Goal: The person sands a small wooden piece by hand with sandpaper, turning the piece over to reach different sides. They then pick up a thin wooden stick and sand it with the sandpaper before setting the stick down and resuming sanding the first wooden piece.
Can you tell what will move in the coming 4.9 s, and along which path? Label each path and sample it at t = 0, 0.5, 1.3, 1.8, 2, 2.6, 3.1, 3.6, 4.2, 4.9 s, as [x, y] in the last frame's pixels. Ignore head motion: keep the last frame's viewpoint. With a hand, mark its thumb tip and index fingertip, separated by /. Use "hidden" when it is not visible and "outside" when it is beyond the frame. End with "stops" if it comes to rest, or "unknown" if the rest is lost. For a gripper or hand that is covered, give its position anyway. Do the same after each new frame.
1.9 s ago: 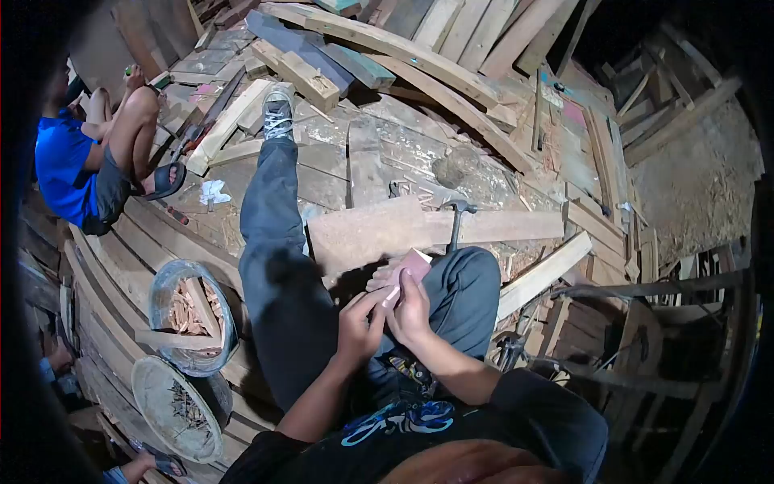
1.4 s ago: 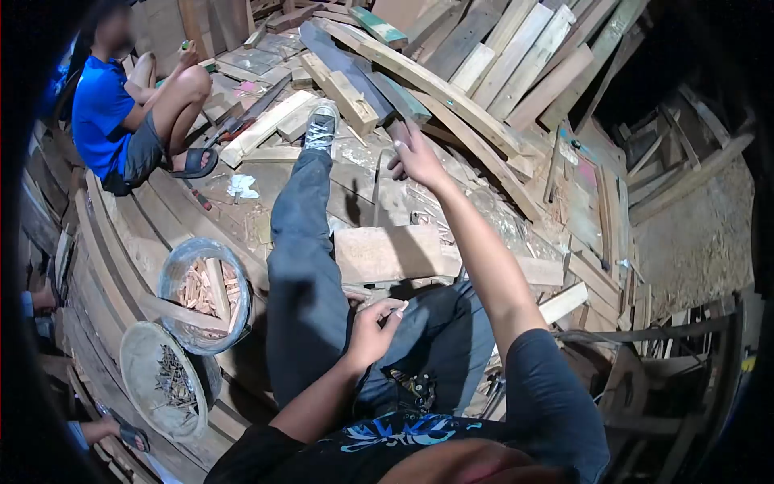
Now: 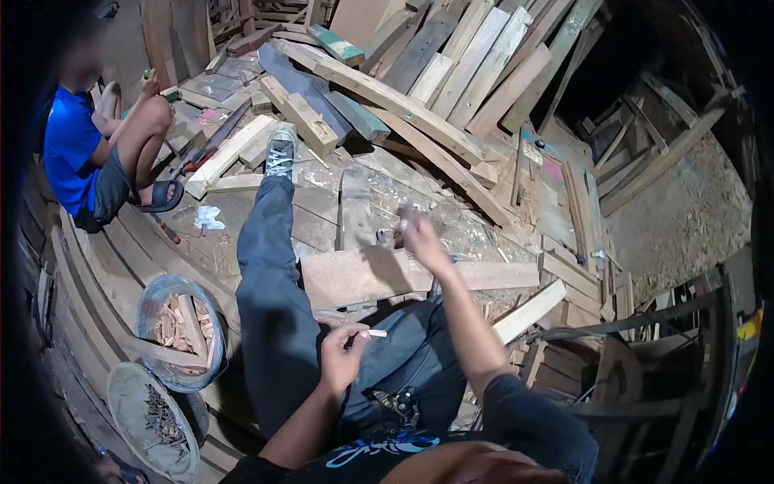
pinkish sandpaper: [406, 215] [383, 305] [400, 304] [416, 290] [412, 290] [410, 293] [408, 297] [410, 300] [407, 300] [405, 291]
small wooden peg: [375, 333] [371, 324] [372, 330] [396, 309] [392, 309] [389, 316] [387, 321] [391, 321] [387, 321] [385, 308]
gray bucket of nails: [157, 421] [157, 421] [157, 421] [157, 421] [156, 418] [134, 402] stops
left hand: [366, 336]/[368, 331] [367, 333]/[365, 327] [367, 340]/[369, 327] [220, 401]/[233, 389] [181, 463]/[188, 452] [147, 450]/[148, 446] [232, 416]/[227, 414] [130, 381]/[121, 373] [126, 391]/[123, 385] [382, 318]/[385, 303]
right hand: [401, 223]/[399, 215] [376, 314]/[375, 303] [388, 303]/[383, 294] [398, 295]/[402, 283] [395, 295]/[396, 282] [394, 297]/[396, 286] [392, 302]/[394, 291] [394, 305]/[395, 294] [390, 304]/[391, 293] [399, 293]/[389, 284]

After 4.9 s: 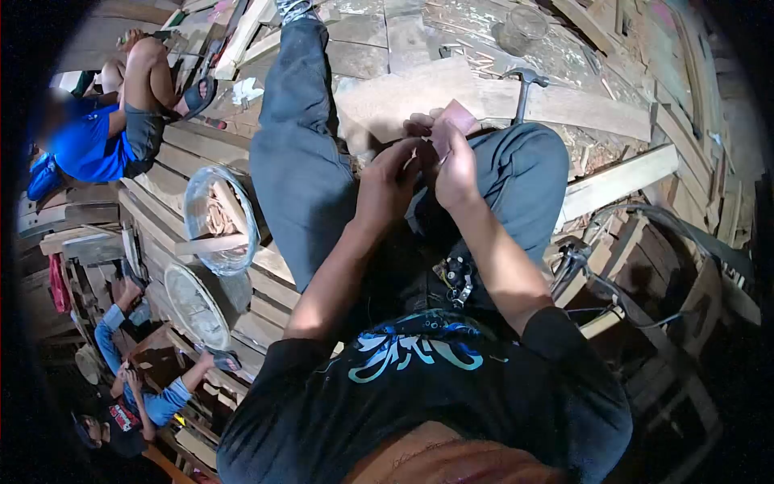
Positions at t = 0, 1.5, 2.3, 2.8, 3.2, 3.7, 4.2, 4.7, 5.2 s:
pinkish sandpaper: [455, 120] [456, 127] [461, 124] [462, 123] [458, 126] [462, 126] [462, 131] [448, 105] [446, 112]
small wooden peg: [421, 146] hidden hidden hidden [431, 156] [431, 170] [435, 164] [421, 146] [416, 140]
left hand: [418, 160]/[420, 139] [428, 169]/[436, 146] [431, 170]/[440, 150] [432, 170]/[440, 152] [426, 169]/[430, 150] [430, 172]/[434, 158] [430, 178]/[438, 159] [415, 162]/[422, 140] [420, 165]/[426, 138]
right hand: [444, 123]/[432, 111] [451, 129]/[435, 120] [459, 125]/[441, 114] [457, 121]/[435, 113] [454, 128]/[438, 120] [457, 125]/[439, 115] [460, 128]/[443, 119] [446, 101]/[428, 94] [446, 109]/[431, 100]

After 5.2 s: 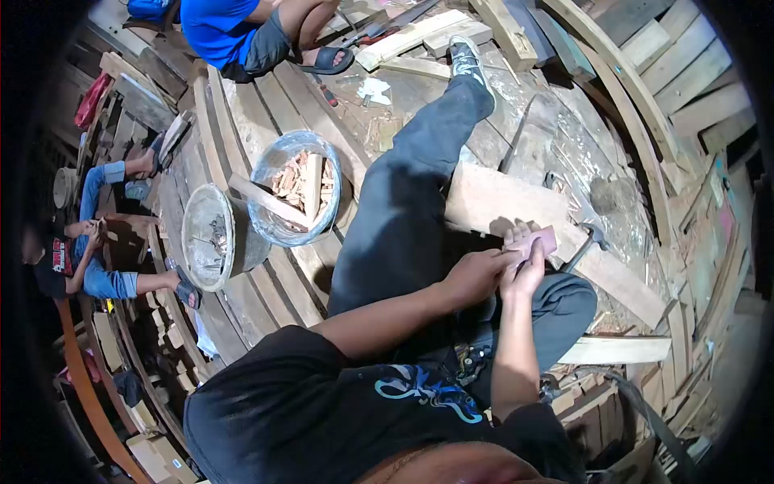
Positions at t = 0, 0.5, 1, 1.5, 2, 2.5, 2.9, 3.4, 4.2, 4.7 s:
left hand: [502, 272]/[520, 255] [506, 265]/[516, 257] [504, 266]/[517, 254] [505, 271]/[515, 260] [500, 274]/[514, 261] [497, 271]/[517, 256] [498, 273]/[515, 260] [501, 273]/[511, 266] [499, 264]/[500, 255] [135, 220]/[120, 224]
right hand: [542, 240]/[534, 225] [537, 241]/[530, 226] [535, 242]/[526, 227] [537, 242]/[530, 226] [537, 243]/[529, 228] [537, 241]/[529, 225] [540, 241]/[533, 226] [537, 241]/[530, 226] [522, 248]/[530, 226] [523, 247]/[532, 224]

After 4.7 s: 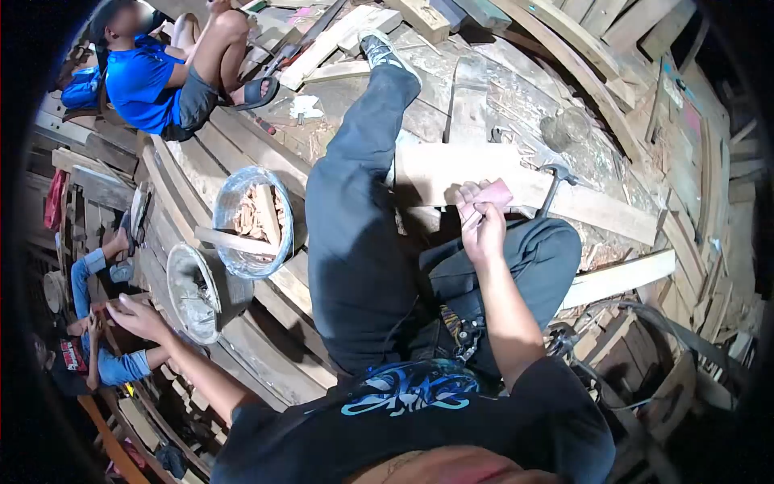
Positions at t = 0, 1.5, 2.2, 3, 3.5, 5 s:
left hand: [121, 295]/[109, 303] [463, 219]/[466, 202] [465, 217]/[468, 205] [467, 215]/[470, 201] [467, 221]/[472, 205] [471, 221]/[477, 203]
right hand: [478, 206]/[482, 181] [489, 193]/[483, 178] [496, 197]/[484, 183] stops

